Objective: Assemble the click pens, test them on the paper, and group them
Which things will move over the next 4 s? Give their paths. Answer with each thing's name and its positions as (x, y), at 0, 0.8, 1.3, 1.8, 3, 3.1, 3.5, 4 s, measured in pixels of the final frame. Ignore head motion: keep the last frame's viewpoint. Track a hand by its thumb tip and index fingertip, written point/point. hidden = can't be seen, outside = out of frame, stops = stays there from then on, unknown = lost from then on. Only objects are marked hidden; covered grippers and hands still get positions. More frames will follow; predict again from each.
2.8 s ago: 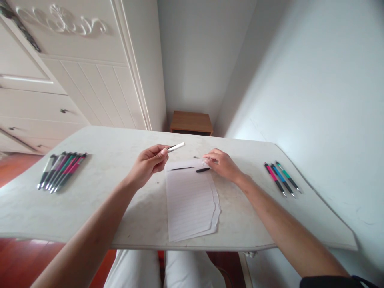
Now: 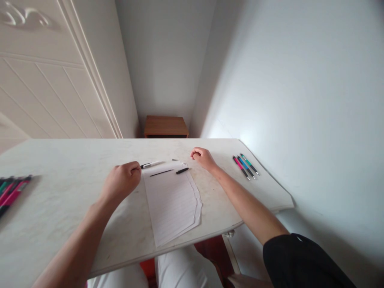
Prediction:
left hand: (136, 172)/(138, 177) (138, 173)/(142, 176) (139, 167)/(143, 166) (143, 169)/(145, 168) (141, 169)/(145, 166) (142, 168)/(146, 167) (147, 168)/(153, 169) (147, 162)/(151, 162)
right hand: (195, 156)/(191, 158) (195, 157)/(192, 159) (195, 157)/(192, 159) (196, 157)/(192, 159) (190, 159)/(185, 157) (185, 162)/(182, 161) (183, 163)/(182, 165) (184, 159)/(180, 157)

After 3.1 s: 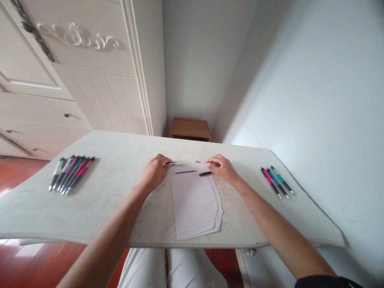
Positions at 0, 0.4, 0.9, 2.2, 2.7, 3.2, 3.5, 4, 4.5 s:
white pen barrel: (174, 163) (179, 164) (178, 158) (189, 164) (189, 164) (183, 162) (182, 155) stops
left hand: (169, 164)/(173, 163) (174, 164)/(178, 166) (174, 158)/(178, 159) (183, 166)/(185, 166) (183, 166)/(185, 167) (181, 162)/(184, 163) (182, 159)/(181, 157) stops
right hand: (208, 164)/(205, 163) (207, 165)/(205, 167) (208, 161)/(205, 159) (200, 164)/(197, 164) (198, 166)/(197, 164) (196, 168)/(194, 164) (195, 174)/(190, 166) (195, 172)/(192, 169) (194, 173)/(191, 173)

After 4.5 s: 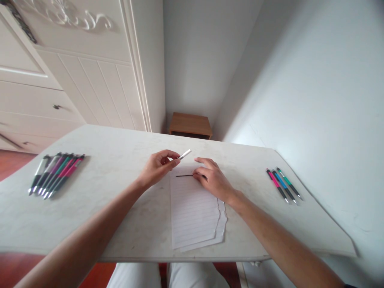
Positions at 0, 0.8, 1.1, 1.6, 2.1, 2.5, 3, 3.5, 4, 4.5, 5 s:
thin black ink refill: (187, 175) (187, 177) (188, 179) (188, 180) (188, 180) (186, 180) (199, 168) (205, 154) (208, 163) (209, 159) (212, 157)
right hand: (195, 175)/(192, 175) (194, 177)/(192, 177) (194, 177)/(192, 179) (195, 178)/(193, 180) (196, 179)/(194, 180) (196, 181)/(196, 186) (204, 173)/(202, 174) (213, 161)/(212, 160) (213, 162)/(211, 161) (215, 158)/(216, 155) (218, 156)/(220, 152)

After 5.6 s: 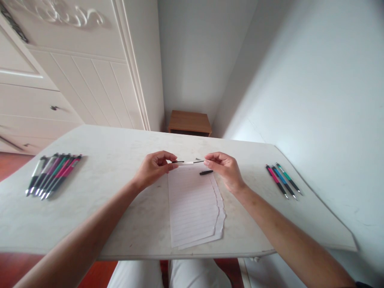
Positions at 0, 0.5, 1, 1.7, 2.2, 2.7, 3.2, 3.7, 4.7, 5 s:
white pen barrel: (183, 162) (184, 163) (183, 163) (182, 167) (178, 172) (177, 177) (172, 172) (173, 173) stops
thin black ink refill: (199, 162) (199, 161) (198, 161) (195, 166) (191, 172) (189, 176) (186, 168) (187, 169) (190, 171) (190, 171)
left hand: (178, 165)/(175, 161) (180, 166)/(176, 162) (180, 166)/(176, 162) (179, 169)/(177, 165) (180, 174)/(181, 171) (183, 176)/(187, 178) (178, 171)/(181, 172) (179, 172)/(183, 173) stops
right hand: (204, 162)/(205, 158) (203, 162)/(205, 158) (203, 162)/(205, 159) (197, 168)/(198, 164) (195, 173)/(192, 165) (192, 176)/(187, 168) (204, 176)/(202, 170) (207, 175)/(207, 174) (202, 170)/(200, 171) (201, 172)/(197, 173)

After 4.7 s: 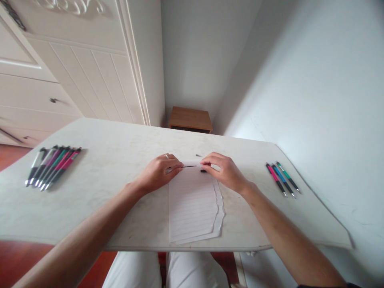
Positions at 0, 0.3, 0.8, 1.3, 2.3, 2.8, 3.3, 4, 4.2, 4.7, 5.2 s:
white pen barrel: (175, 168) (175, 169) (175, 169) (175, 170) (175, 170) (172, 173) (173, 165) (180, 157) (181, 158) (184, 164) (184, 164)
thin black ink refill: (190, 166) (190, 167) (191, 167) (191, 169) (189, 170) (190, 170) (190, 161) (195, 147) (196, 148) (202, 157) (202, 157)
left hand: (181, 167)/(184, 170) (181, 169)/(184, 171) (182, 169)/(185, 170) (184, 171)/(186, 166) (184, 172)/(185, 165) (164, 177)/(166, 170) (168, 165)/(169, 165) (177, 162)/(177, 164) (177, 162)/(178, 166) (179, 166)/(179, 167) (180, 166)/(180, 168)
right hand: (202, 166)/(200, 167) (201, 168)/(197, 169) (203, 167)/(196, 160) (202, 168)/(194, 161) (203, 167)/(197, 159) (206, 164)/(202, 158) (209, 157)/(205, 158) (211, 154)/(210, 148) (213, 153)/(213, 147) (216, 155)/(218, 143) (216, 155)/(216, 143)

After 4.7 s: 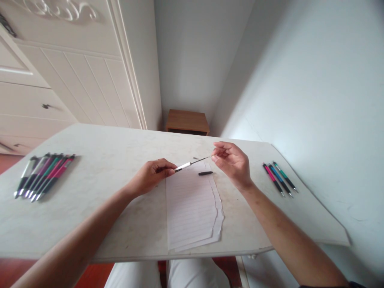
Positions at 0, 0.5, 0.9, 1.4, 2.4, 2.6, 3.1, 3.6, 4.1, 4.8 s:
black pen grip section: (206, 173) (206, 173) (206, 173) (206, 173) (206, 173) (206, 173) (206, 173) (206, 173) (208, 157) (212, 155)
small metal pen spring: (211, 156) (210, 157) (212, 157) (210, 157) (202, 165) (202, 163) (202, 161) (200, 157) stops
right hand: (213, 158)/(214, 145) (213, 158)/(212, 146) (214, 158)/(214, 146) (213, 158)/(212, 146) (200, 167)/(201, 154) (201, 166)/(202, 153) (201, 167)/(203, 152) (208, 177)/(206, 170) (211, 159)/(210, 159) (215, 158)/(216, 151)

